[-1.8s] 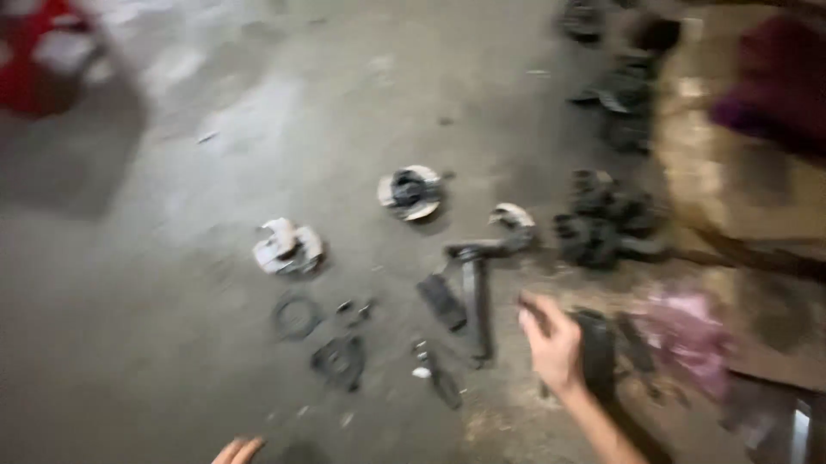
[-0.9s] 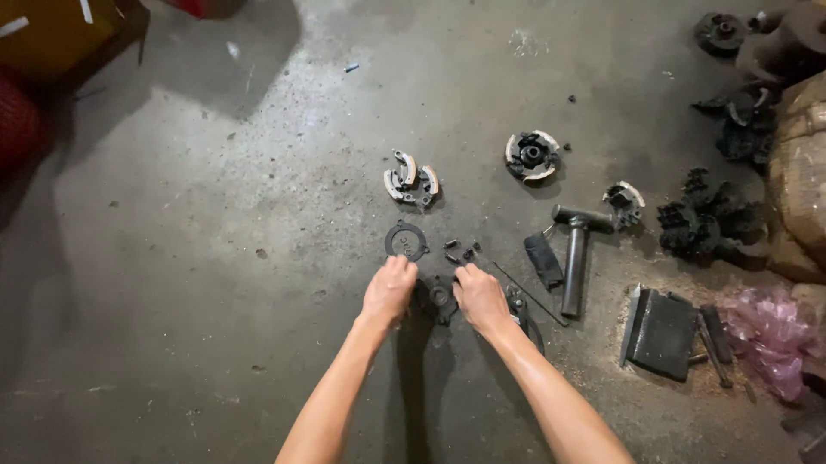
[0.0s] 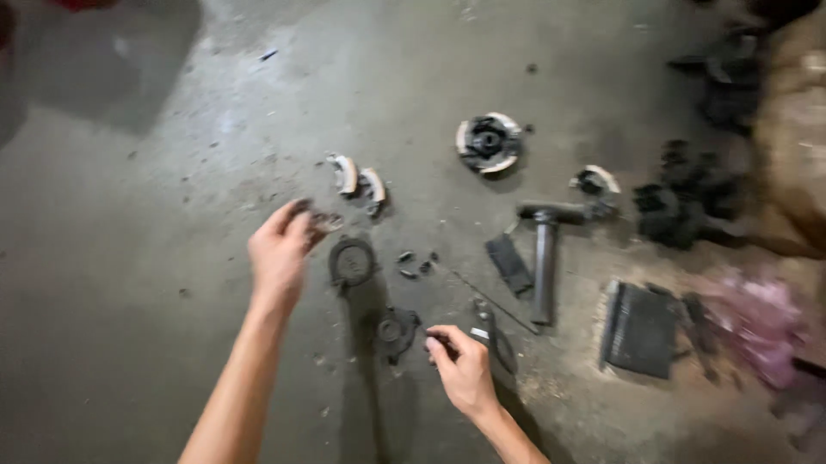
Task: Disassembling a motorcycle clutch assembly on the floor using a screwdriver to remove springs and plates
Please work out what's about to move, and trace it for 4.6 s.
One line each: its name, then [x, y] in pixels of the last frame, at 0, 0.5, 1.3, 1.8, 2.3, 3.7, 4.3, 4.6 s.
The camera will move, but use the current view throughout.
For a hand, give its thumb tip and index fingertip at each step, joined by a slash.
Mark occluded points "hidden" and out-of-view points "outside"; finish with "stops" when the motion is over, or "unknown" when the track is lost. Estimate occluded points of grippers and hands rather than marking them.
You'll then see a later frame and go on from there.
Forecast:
curved clutch shoe: [323, 222] [347, 297] [376, 340] [385, 335] [388, 334] [391, 331] [399, 336] [400, 338]
black-handled pliers: [493, 334] [488, 316] [397, 328] [390, 317] [418, 308] [427, 311] [431, 302] [439, 304]
left hand: [301, 220]/[301, 201] [323, 297]/[319, 282] [365, 325]/[364, 299] [383, 322]/[381, 297] [382, 320]/[384, 295] [392, 329]/[392, 303] [399, 328]/[401, 306] [399, 329]/[401, 307]
right hand: [433, 346]/[431, 334] [492, 305]/[502, 292] [401, 355]/[399, 351] [403, 331]/[404, 333] [399, 329]/[397, 332] [416, 333]/[415, 335] [417, 327]/[423, 325] [420, 327]/[420, 325]

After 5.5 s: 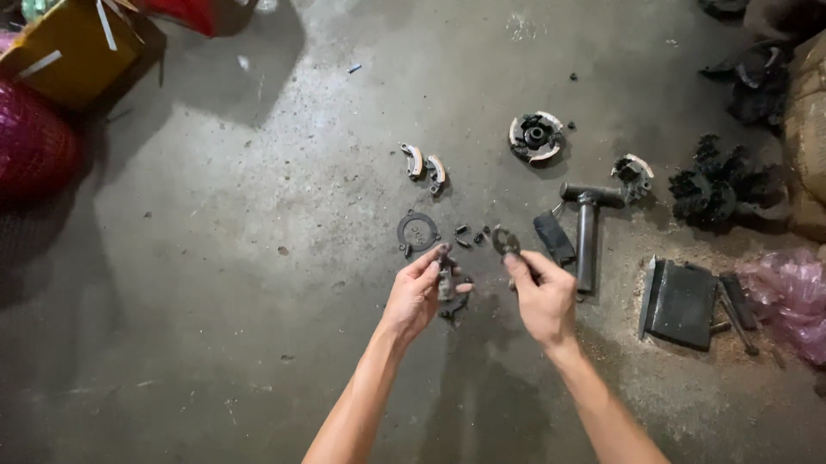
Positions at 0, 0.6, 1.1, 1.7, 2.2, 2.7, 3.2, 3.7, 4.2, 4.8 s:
curved clutch shoe: [447, 278] [446, 289] [450, 295] [445, 280] [446, 283] [437, 279] [443, 284] [443, 285] [458, 285] [470, 294]
black-handled pliers: [510, 250] [479, 266] [467, 265] [501, 292] [528, 305] [489, 294] [467, 290] [465, 285] [563, 336] [563, 336]
left hand: [436, 263]/[444, 247] [439, 284]/[455, 259] [441, 285]/[457, 266] [427, 270]/[428, 260] [428, 274]/[429, 259] [423, 272]/[427, 262] [433, 277]/[435, 261] [433, 279]/[435, 261] [444, 278]/[446, 269] [456, 288]/[459, 295]
right hand: [509, 259]/[504, 262] [480, 273]/[484, 272] [475, 269]/[480, 266] [497, 306]/[502, 297] [527, 318]/[532, 310] [492, 304]/[491, 298] [473, 288]/[471, 289] [475, 295]/[476, 293] [474, 310]/[481, 272] [478, 299]/[477, 277]

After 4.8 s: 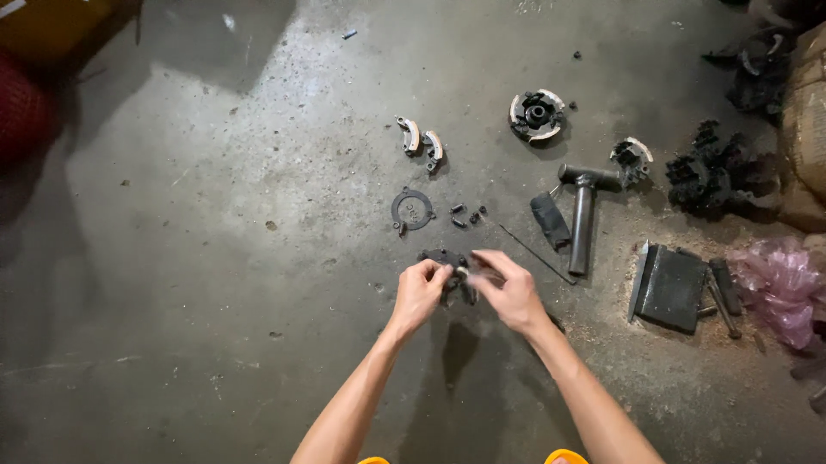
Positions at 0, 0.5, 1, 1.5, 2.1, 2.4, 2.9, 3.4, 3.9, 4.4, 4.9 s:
curved clutch shoe: [462, 276] [481, 273] [474, 283] [467, 293] stops
curved clutch shoe: [434, 150] [434, 150] [434, 150] [450, 139] [442, 190] [442, 190] [440, 183] [413, 218] [408, 231] [423, 246] [412, 249]
black-handled pliers: [555, 321] [555, 321] [555, 321] [512, 307] [516, 279] [511, 286] [501, 333] [502, 243] [450, 228] [440, 232] [474, 248]
left hand: [447, 270]/[450, 277] [448, 300]/[444, 286] [431, 269]/[426, 263] [447, 151]/[431, 140] [390, 200]/[397, 187] [400, 223]/[400, 210] [436, 195]/[433, 197] [404, 214]/[412, 200] [412, 241]/[410, 215] [427, 252]/[424, 225] [401, 235]/[414, 220]
right hand: [470, 281]/[469, 259] [471, 271]/[473, 260] [473, 281]/[472, 271] [502, 317]/[514, 287] [505, 285]/[515, 270] [500, 291]/[505, 270] [500, 347]/[500, 327] [495, 264]/[489, 246] [454, 239]/[449, 241] [445, 235]/[447, 240] [476, 260]/[472, 262]

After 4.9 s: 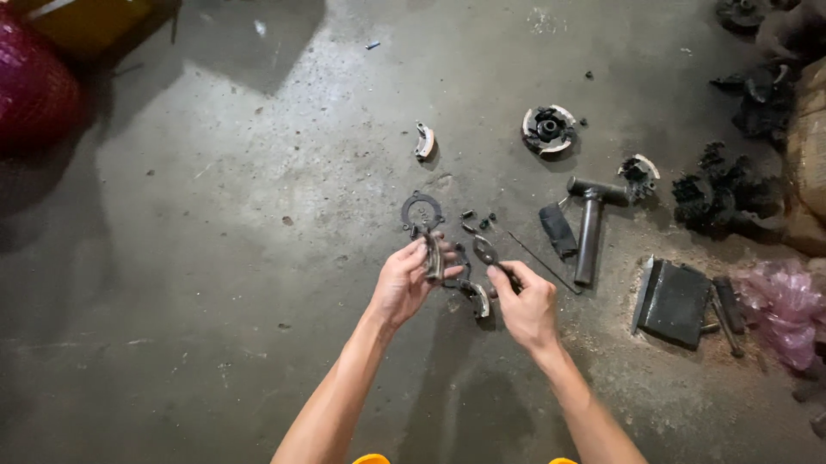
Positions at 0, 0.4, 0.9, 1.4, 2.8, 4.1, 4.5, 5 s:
curved clutch shoe: [432, 258] [433, 260] [460, 292] [460, 271] [457, 271] [460, 279] stops
black-handled pliers: [493, 260] [526, 285] [542, 303] [528, 296] [472, 266] [480, 253] [488, 253] [498, 246]
left hand: [422, 244]/[435, 231] [420, 245]/[441, 233] [431, 261]/[467, 269] [448, 273]/[444, 259] [447, 265]/[448, 250] [451, 270]/[457, 255] stops
right hand: [494, 271]/[490, 273] [518, 284]/[524, 272] [461, 281]/[467, 269] [518, 310]/[534, 293] [489, 277]/[484, 282] [500, 264]/[498, 271] [500, 265]/[496, 270] [509, 265]/[502, 271]

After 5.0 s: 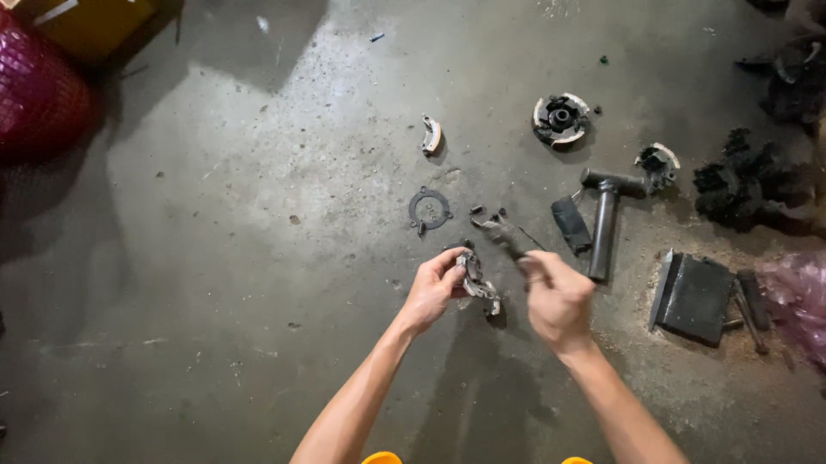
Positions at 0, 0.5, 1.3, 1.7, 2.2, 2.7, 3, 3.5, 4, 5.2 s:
curved clutch shoe: [471, 276] [462, 267] [454, 291] [450, 303] [417, 281] [417, 281] [417, 281] [417, 281] hidden [444, 269]
curved clutch shoe: [431, 134] [431, 134] [431, 134] [431, 134] [431, 134] [442, 121] [440, 157] [421, 225] [452, 246] [478, 231]
black-handled pliers: [505, 240] [549, 279] [562, 294] [562, 294] [562, 294] [562, 294] [556, 289] [557, 281] [568, 286] [568, 286]
black clutch drive plate: hidden hidden [454, 266] [449, 262] [449, 257] [454, 260] [454, 260] [454, 260] hidden [466, 254]
left hand: [461, 268]/[468, 252] [459, 264]/[453, 247] [487, 321]/[472, 305] [437, 317]/[434, 305] [413, 253]/[403, 218] [444, 139]/[435, 131] [429, 163]/[441, 155] [409, 230]/[422, 212] [443, 255]/[440, 239] [446, 288]/[438, 263]
right hand: [516, 262]/[509, 268] [533, 285]/[536, 274] [477, 255]/[475, 244] [473, 252]/[470, 240] [475, 275]/[473, 262] [548, 303]/[551, 287] [553, 295]/[563, 273] [551, 285]/[554, 274] [465, 254]/[461, 240] [478, 241]/[474, 231]

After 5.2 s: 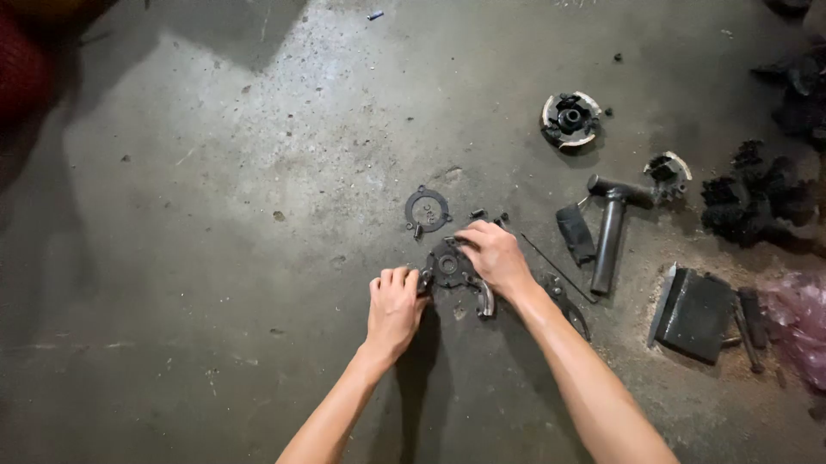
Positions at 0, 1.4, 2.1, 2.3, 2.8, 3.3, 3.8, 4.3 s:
curved clutch shoe: [462, 241] hidden hidden [468, 276] [461, 265] [460, 267] [460, 269] [470, 279]
black clutch drive plate: [448, 264] [433, 282] stops
left hand: [427, 300]/[418, 274] [397, 274]/[401, 260] stops
right hand: [461, 251]/[458, 240] [436, 261]/[435, 253] [433, 258]/[443, 252] [479, 228]/[493, 221] [464, 275]/[464, 262] [452, 290]/[452, 284] [449, 288]/[452, 293] [480, 232]/[486, 219]

